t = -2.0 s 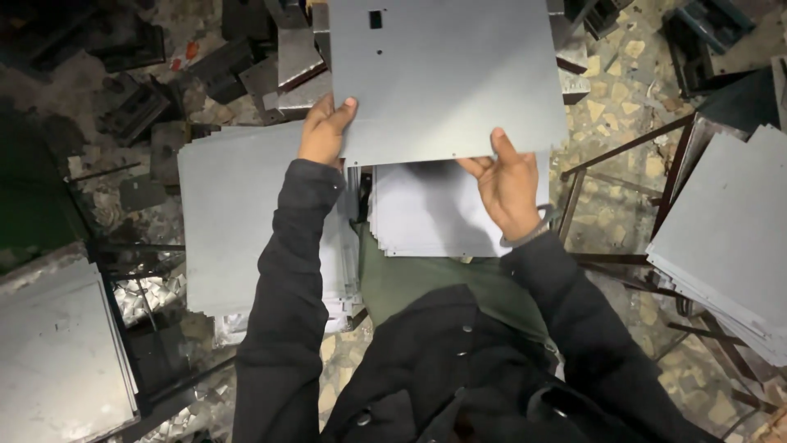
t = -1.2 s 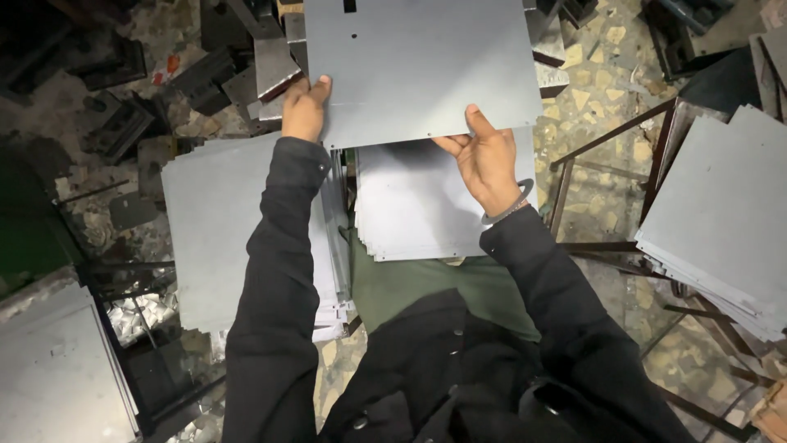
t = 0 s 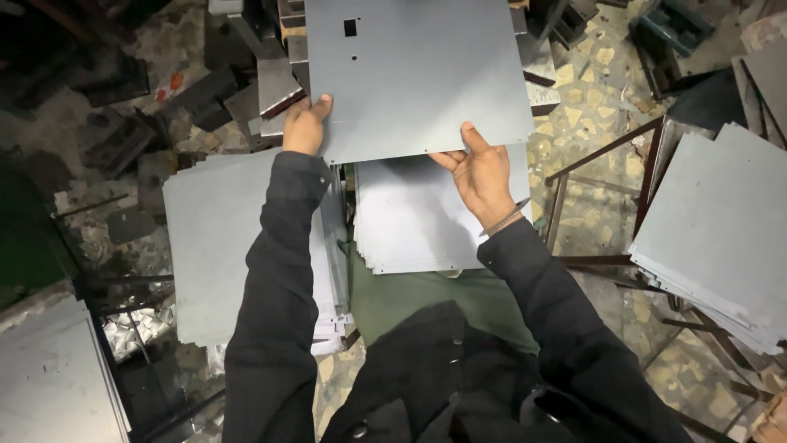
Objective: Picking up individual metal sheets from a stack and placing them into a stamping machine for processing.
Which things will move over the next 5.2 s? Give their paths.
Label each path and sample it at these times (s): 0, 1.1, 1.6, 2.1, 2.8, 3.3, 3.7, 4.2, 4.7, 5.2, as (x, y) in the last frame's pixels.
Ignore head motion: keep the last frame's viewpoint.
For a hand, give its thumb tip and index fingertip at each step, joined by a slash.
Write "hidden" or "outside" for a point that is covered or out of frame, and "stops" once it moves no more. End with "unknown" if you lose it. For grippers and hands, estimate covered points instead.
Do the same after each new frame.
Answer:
grey metal sheet with square cutout: (416, 64) (448, 174) (402, 210) stops
grey metal sheet with square cutout: (234, 246) (237, 265) (203, 221) (402, 94) (407, 70) (408, 70) (408, 71) (443, 163) (387, 130) (403, 67)
left hand: (330, 97)/(312, 103) (167, 356)/(180, 365) (130, 329)/(124, 323) (330, 177)/(316, 156) (334, 132)/(323, 130) (336, 134)/(323, 132) (354, 143)/(349, 139) (333, 161)/(331, 154) (274, 174)/(306, 155) (317, 133)/(315, 124)
right hand: (466, 124)/(465, 125) (473, 255)/(456, 275) (433, 275)/(419, 271) (453, 162)/(447, 156) (454, 121)/(451, 127) (453, 123)/(453, 127) (465, 132)/(447, 140) (588, 144)/(543, 163) (492, 184)/(487, 175) (458, 130)/(454, 125)

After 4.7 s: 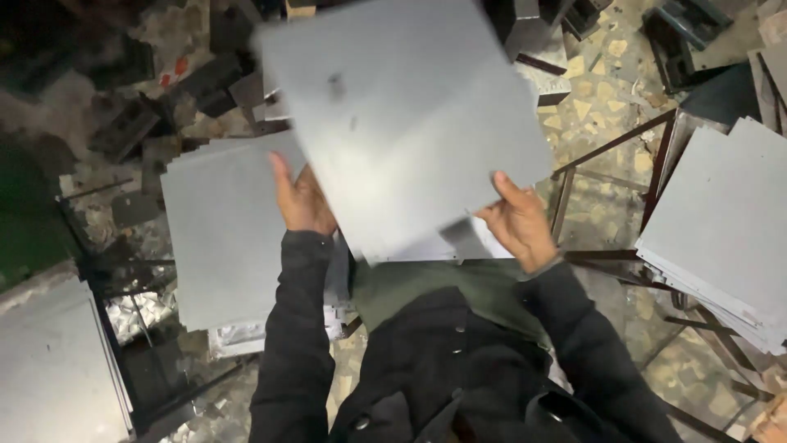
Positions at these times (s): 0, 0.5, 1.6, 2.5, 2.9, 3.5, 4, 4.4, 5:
grey metal sheet with square cutout: (400, 117) (417, 54) (423, 76) (436, 198) stops
grey metal sheet with square cutout: (234, 236) (234, 236) (234, 236) (309, 181) (425, 75) (426, 60) (427, 58) (433, 62) (404, 171)
left hand: (283, 160)/(314, 143) (326, 121)/(324, 111) (298, 136)/(292, 135) (259, 304)/(239, 265) (331, 118)/(324, 125) (325, 111)/(318, 108) (398, 173)/(391, 141) (404, 137)/(400, 127) (315, 148)/(313, 133)
right hand: (501, 176)/(496, 167) (468, 120)/(465, 115) (451, 148)/(450, 157) (425, 297)/(414, 254) (464, 143)/(459, 155) (460, 124)/(463, 130) (460, 121)/(462, 125) (532, 148)/(489, 143) (528, 169)/(522, 160)

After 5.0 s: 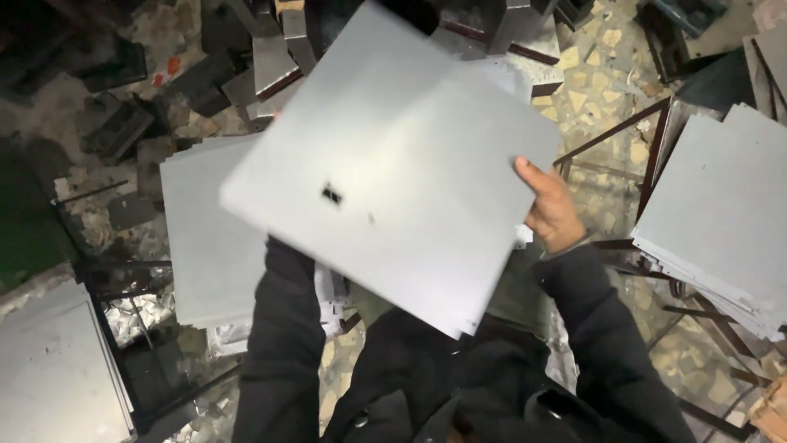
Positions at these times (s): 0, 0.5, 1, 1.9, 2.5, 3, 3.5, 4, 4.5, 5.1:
grey metal sheet with square cutout: (393, 170) (418, 67) (419, 50) (426, 91) (430, 185) stops
grey metal sheet with square cutout: (221, 246) (221, 246) (221, 246) (221, 246) (201, 254) (409, 74) (410, 50) (417, 48) (417, 43) (412, 135)
left hand: (310, 148)/(308, 134) (326, 118)/(319, 99) (326, 94)/(309, 93) (227, 184)/(206, 185) (155, 354)/(162, 351) (319, 134)/(320, 129) (323, 102)/(319, 108) (348, 147)/(349, 135) (395, 116)/(391, 114) (274, 164)/(271, 159)
right hand: (521, 166)/(516, 157) (473, 124)/(469, 118) (469, 99)/(465, 99) (457, 182)/(455, 196) (461, 258)/(444, 257) (455, 149)/(454, 137) (457, 106)/(454, 106) (454, 103)/(456, 105) (505, 121)/(468, 124) (579, 144)/(558, 135)

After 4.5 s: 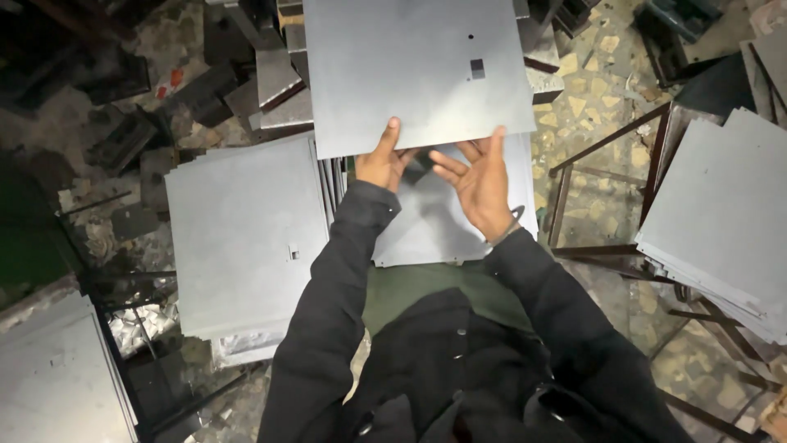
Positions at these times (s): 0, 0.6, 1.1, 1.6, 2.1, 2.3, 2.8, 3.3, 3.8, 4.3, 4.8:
grey metal sheet with square cutout: (418, 59) (414, 151) (379, 153) (416, 67) (423, 60) (428, 63) (427, 63) (435, 161) (429, 180) stops
grey metal sheet with square cutout: (250, 236) (250, 236) (250, 236) (250, 236) (250, 236) (250, 236) (250, 236) (228, 269) (261, 193) (419, 73) (418, 53)
left hand: (396, 124)/(391, 122) (276, 174)/(273, 169) (251, 167)/(287, 148) (317, 118)/(318, 108) (311, 133)/(321, 139) (315, 136)/(324, 140) (322, 140)/(327, 139) (183, 327)/(161, 357) (206, 290)/(208, 282) (327, 100)/(319, 105) (318, 83)/(315, 89)
right hand: (506, 128)/(468, 132) (579, 149)/(558, 140) (499, 168)/(486, 176) (460, 139)/(457, 137) (463, 110)/(460, 113) (469, 109)/(465, 114) (450, 128)/(447, 141) (478, 239)/(477, 254) (440, 277)/(424, 257) (461, 143)/(456, 143) (453, 116)/(447, 119)

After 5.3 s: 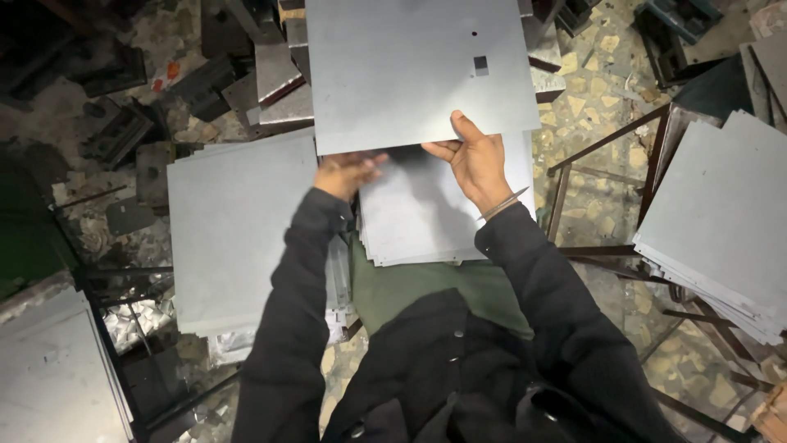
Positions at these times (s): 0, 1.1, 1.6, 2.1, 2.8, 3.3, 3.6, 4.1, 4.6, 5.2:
grey metal sheet with square cutout: (422, 55) (390, 157) (421, 86) (417, 56) (417, 57) (418, 58) (418, 57) (418, 58) (435, 164) (441, 184)
left hand: (358, 161)/(356, 141) (271, 181)/(302, 164) (336, 136)/(330, 117) (328, 90)/(314, 95) (329, 89)/(312, 95) (327, 89)/(311, 95) (328, 89)/(311, 95) (332, 95)/(324, 95) (344, 170)/(332, 168) (368, 240)/(353, 235)
right hand: (454, 116)/(457, 124) (513, 174)/(507, 161) (474, 146)/(469, 140) (472, 105)/(458, 102) (472, 104)/(462, 98) (470, 104)/(458, 103) (470, 106)/(458, 104) (444, 123)/(435, 126) (475, 207)/(459, 219) (531, 236)/(543, 228)

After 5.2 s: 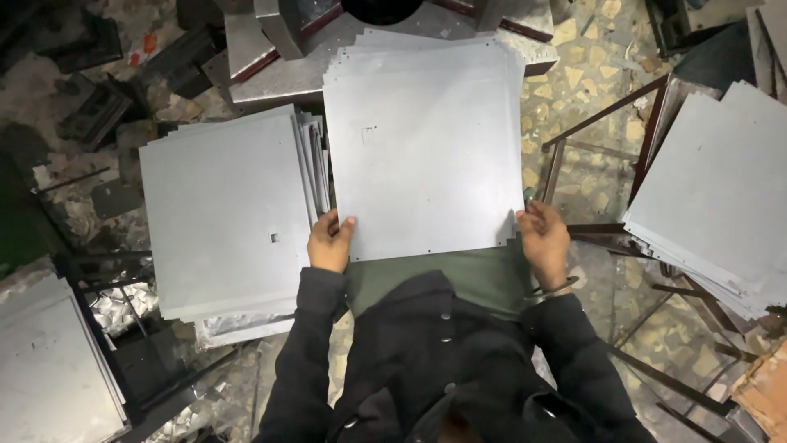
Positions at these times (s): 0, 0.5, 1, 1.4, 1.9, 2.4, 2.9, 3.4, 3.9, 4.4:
grey metal sheet with square cutout: (424, 160) (427, 160) (424, 157) (415, 153) (412, 159) (412, 154) (414, 152) (425, 155) (698, 247) (753, 219)
bundle of grey metal sheets: (424, 154) (427, 156) (425, 159) (417, 154) (415, 160) (413, 154) (415, 152) (430, 156) (709, 249) (761, 220)
left hand: (352, 219)/(336, 214) (351, 225)/(337, 222) (344, 215)/(336, 214) (339, 212)/(330, 211) (348, 206)/(335, 220) (333, 193)/(322, 211) (344, 187)/(338, 197) (353, 182)/(333, 183) (620, 227)/(593, 205) (663, 174)/(653, 156)
right hand: (518, 213)/(532, 205) (511, 215)/(528, 206) (511, 201)/(524, 199) (521, 201)/(519, 199) (534, 186)/(528, 190) (583, 231)/(546, 221) (468, 207)/(466, 201) (478, 217)/(487, 204) (718, 320)/(741, 319) outside/(774, 287)

